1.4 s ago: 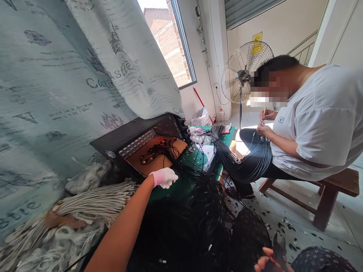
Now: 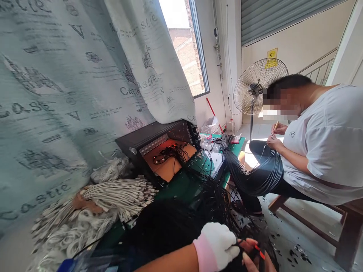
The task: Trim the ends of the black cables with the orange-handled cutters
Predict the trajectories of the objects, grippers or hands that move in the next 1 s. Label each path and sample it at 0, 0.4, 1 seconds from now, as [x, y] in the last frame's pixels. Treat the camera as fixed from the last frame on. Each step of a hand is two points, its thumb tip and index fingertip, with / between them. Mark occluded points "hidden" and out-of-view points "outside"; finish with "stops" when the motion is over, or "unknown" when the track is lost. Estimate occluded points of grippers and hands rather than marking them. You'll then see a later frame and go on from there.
black cable: [234, 238] [232, 217] [228, 219]
left hand: [238, 252]/[229, 249] [235, 220]/[234, 211] [232, 212]/[234, 211]

